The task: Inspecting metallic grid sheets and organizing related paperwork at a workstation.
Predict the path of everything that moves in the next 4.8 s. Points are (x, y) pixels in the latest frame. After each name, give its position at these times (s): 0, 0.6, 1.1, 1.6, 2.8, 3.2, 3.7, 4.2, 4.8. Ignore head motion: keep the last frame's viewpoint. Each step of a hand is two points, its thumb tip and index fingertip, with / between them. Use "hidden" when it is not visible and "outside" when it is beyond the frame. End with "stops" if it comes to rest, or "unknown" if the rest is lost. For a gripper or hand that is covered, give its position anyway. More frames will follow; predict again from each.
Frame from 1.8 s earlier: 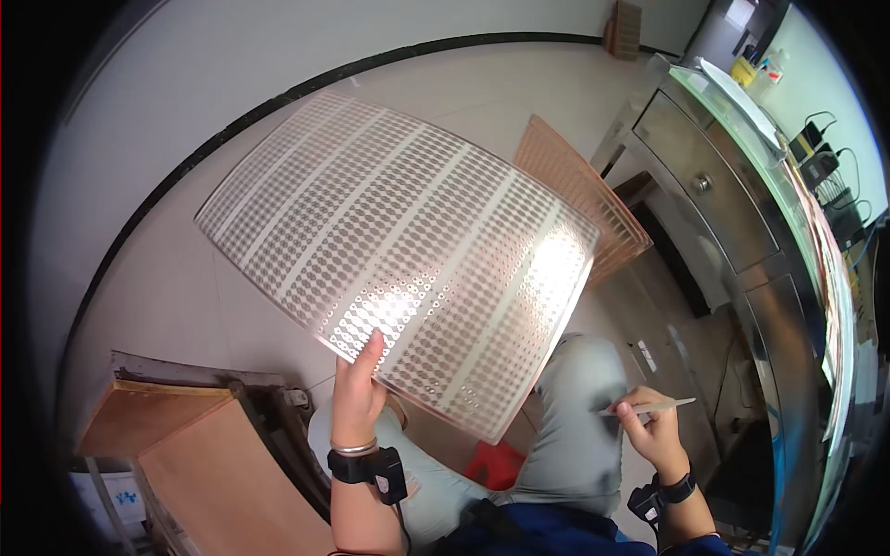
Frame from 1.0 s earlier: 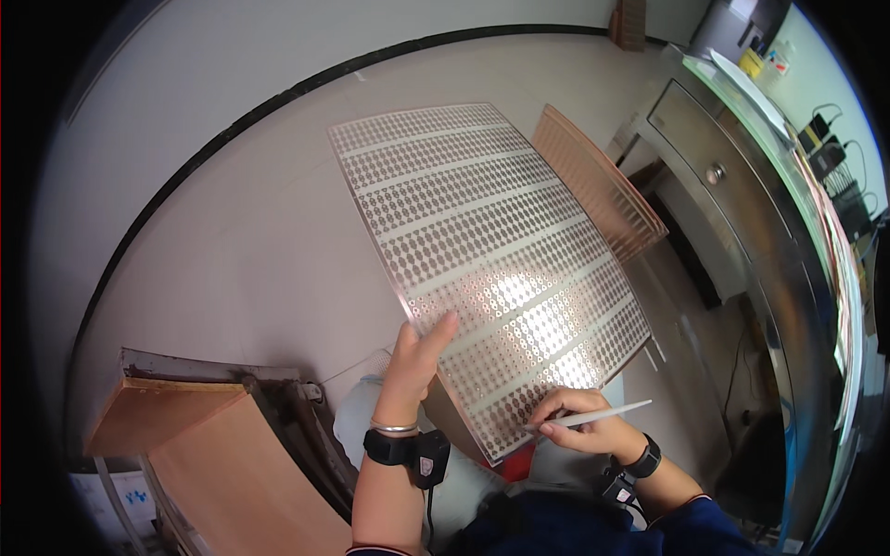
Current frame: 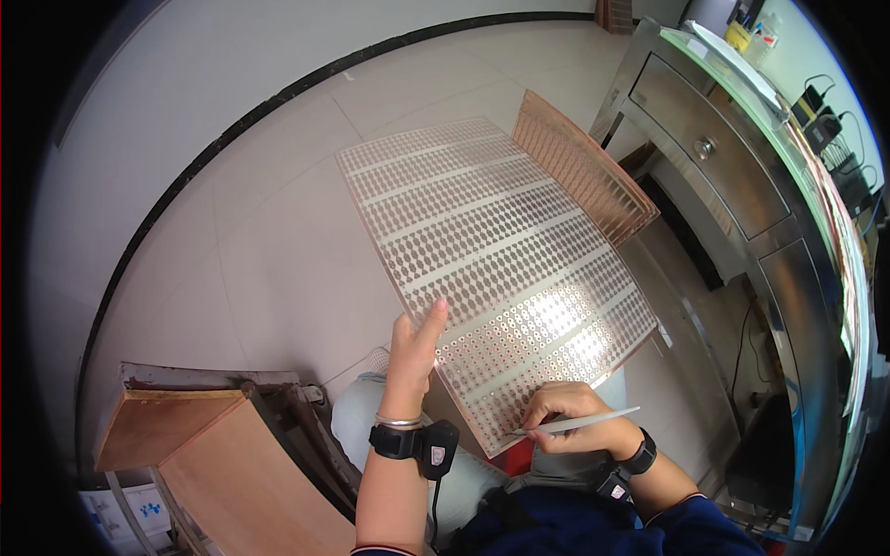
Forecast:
metallic grid sheet: (494, 264) (512, 260) stops
white craft knife: (577, 421) (574, 414) (573, 412) (576, 410) (570, 420) (570, 413) (568, 416) (563, 433) (553, 452)
left hand: (442, 299)/(442, 292) (460, 316)/(455, 289) unknown
right hand: (535, 431)/(539, 429) (528, 425)/(535, 422) (525, 422)/(531, 420) (526, 421)/(534, 418) (520, 427)/(526, 424) (519, 422)/(527, 421) (519, 422)/(527, 421) (522, 434)/(525, 429) (513, 443)/(512, 435)

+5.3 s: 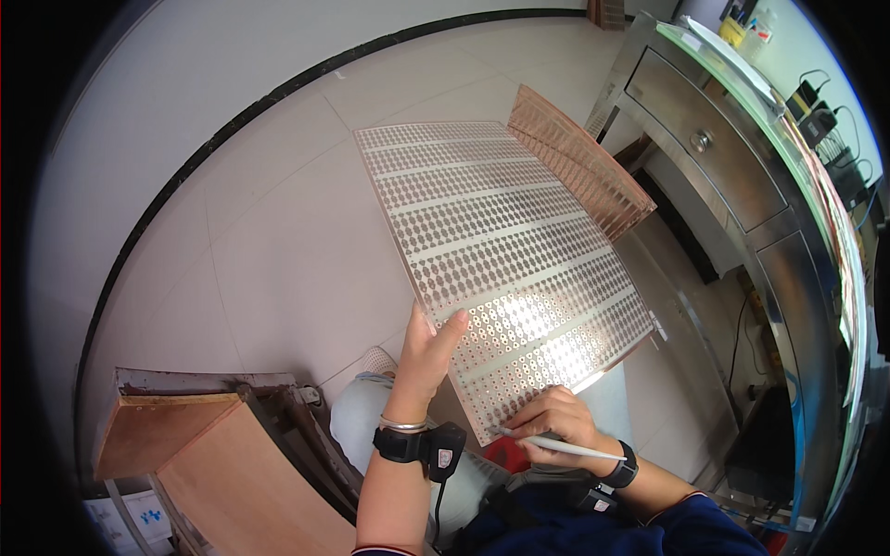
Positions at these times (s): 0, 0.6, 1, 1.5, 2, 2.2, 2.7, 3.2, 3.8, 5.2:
metallic grid sheet: (505, 257) (505, 258) (505, 258) (504, 259) (504, 258) (503, 259) (502, 258) (501, 257) (502, 254) (498, 189)
white craft knife: (562, 446) (560, 445) (559, 445) (558, 444) (558, 445) (557, 445) (561, 441) (561, 438) (568, 438) (679, 314)

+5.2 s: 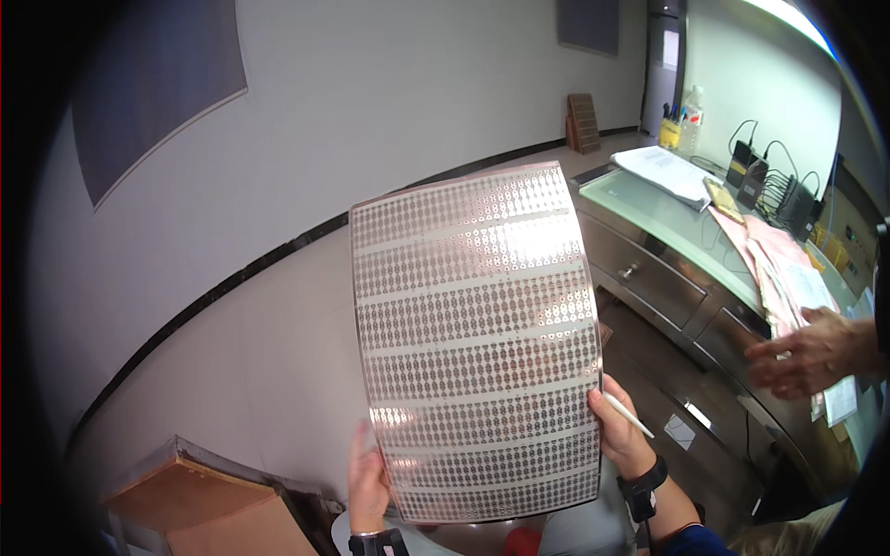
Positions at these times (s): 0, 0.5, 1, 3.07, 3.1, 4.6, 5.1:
metallic grid sheet: (477, 347) (436, 311) (401, 407) (346, 519) (343, 518) hidden hidden
white craft knife: (626, 413) (538, 433) (653, 353) (561, 381) (566, 380) outside (427, 457)
left hand: (390, 455)/(386, 429) (354, 472)/(362, 456) (277, 526)/(259, 502) outside outside outside outside
right hand: (591, 389)/(578, 373) (511, 404)/(502, 383) (641, 329)/(619, 308) (463, 373)/(431, 374) (457, 376)/(425, 378) outside (394, 446)/(384, 438)

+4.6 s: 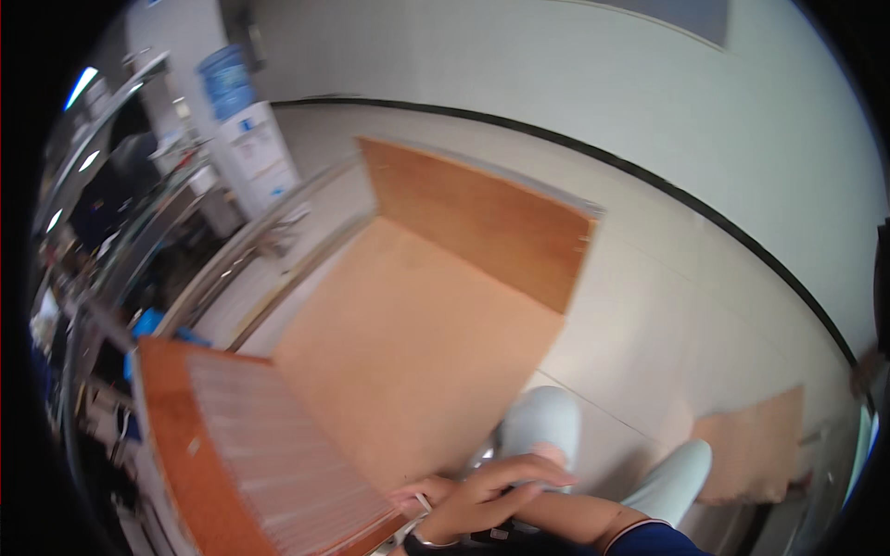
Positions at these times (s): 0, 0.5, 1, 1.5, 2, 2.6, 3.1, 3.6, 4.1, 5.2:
white craft knife: (423, 502) (673, 431) (765, 488) (773, 486) (729, 496) (771, 485) (773, 476) (763, 459) hidden (762, 499)
metallic grid sheet: (751, 448) (751, 448) (753, 439) (756, 439) (735, 436) (736, 428) (736, 428) (736, 428) (736, 428) hidden
metallic grid sheet: hidden hidden hidden hidden (777, 436) (763, 434) (759, 431) (750, 415) (838, 324) (733, 327)
left hand: (538, 488)/(563, 480) (596, 420)/(599, 425) (613, 403)/(619, 406) (606, 412)/(613, 415) (602, 414)/(609, 417) (600, 416)/(607, 418) (606, 416)/(610, 419) (607, 411)/(613, 415) (625, 378)/(630, 378) (662, 338)/(664, 317)
right hand: (405, 503)/(393, 490) (673, 401)/(669, 388) (766, 487)/(778, 470) (773, 487)/(784, 471) (728, 488)/(732, 481) (768, 481)/(783, 464) (771, 480)/(786, 459) (762, 443)/(767, 437) (841, 464)/(846, 448) (776, 462)/(774, 442)

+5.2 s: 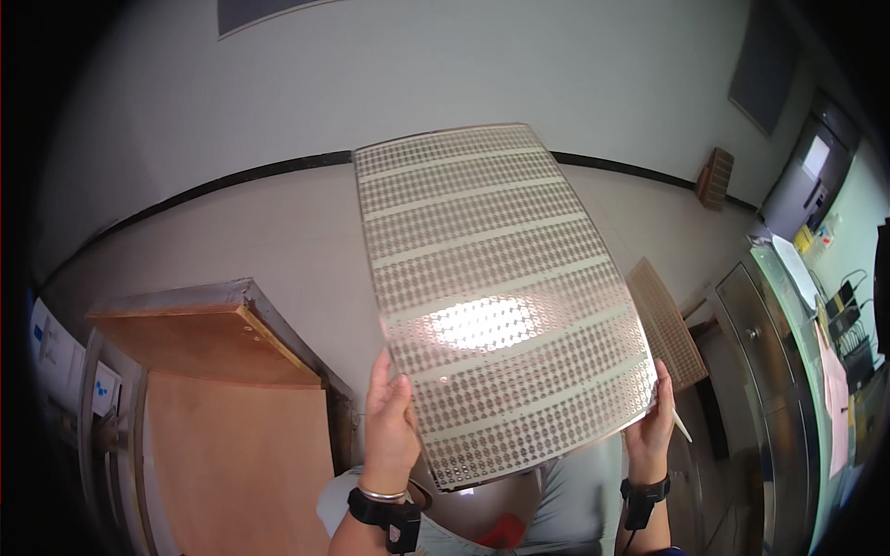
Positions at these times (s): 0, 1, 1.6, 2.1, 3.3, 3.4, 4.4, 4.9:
white craft knife: (679, 423) (685, 429) (670, 414) (684, 406) (724, 440) (723, 440) (739, 426) (637, 433)
metallic grid sheet: (501, 299) (512, 302) (565, 275) (538, 285) (574, 362) (575, 362) (555, 421) (531, 329)
left hand: (407, 376)/(403, 343) (388, 377)/(381, 347) (338, 365)/(316, 332) (385, 378)/(380, 346) (328, 359)/(339, 358) (328, 359)/(339, 358) (303, 383)/(311, 366) (431, 408)/(435, 383)
right hand: (669, 380)/(651, 361) (672, 390)/(649, 367) (655, 380)/(643, 355) (676, 361)/(664, 337) (712, 404)/(697, 385) (711, 405)/(697, 386) (725, 397)/(707, 369) (625, 404)/(620, 370)

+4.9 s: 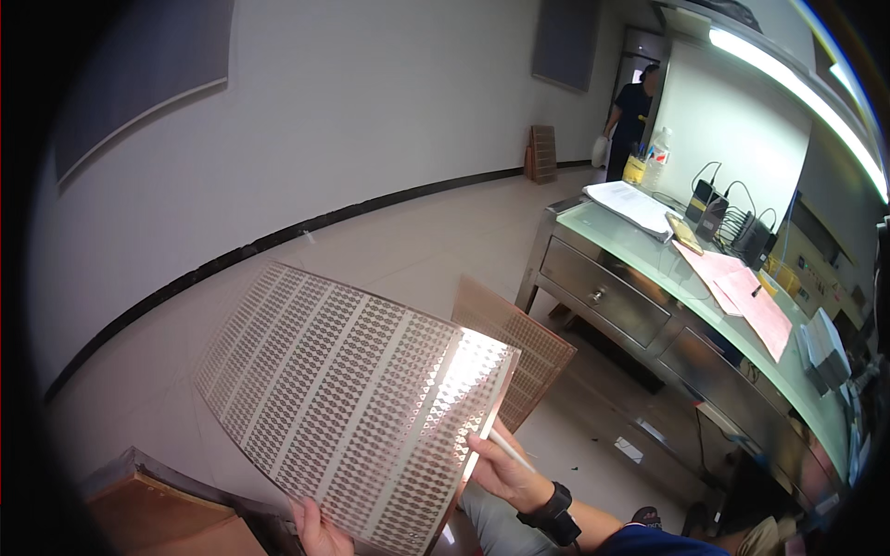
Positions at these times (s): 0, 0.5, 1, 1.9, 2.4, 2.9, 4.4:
white craft knife: (509, 449) (557, 408) (543, 427) (542, 429) (540, 419) (601, 373) hidden
metallic grid sheet: (355, 403) (310, 366) (338, 404) (354, 391) (371, 328) (358, 359) (369, 439)
left hand: (315, 502)/(311, 479) (285, 494)/(271, 471) (262, 492)/(267, 479) (278, 495)/(281, 480) (264, 514)/(286, 479) (269, 490)/(271, 472) (231, 500)/(231, 486)
right hand: (475, 432)/(462, 400) (520, 385)/(503, 379) (496, 408)/(476, 401) (502, 425)/(481, 425) (501, 395)/(485, 371) (572, 338)/(560, 314) (537, 324)/(523, 317)

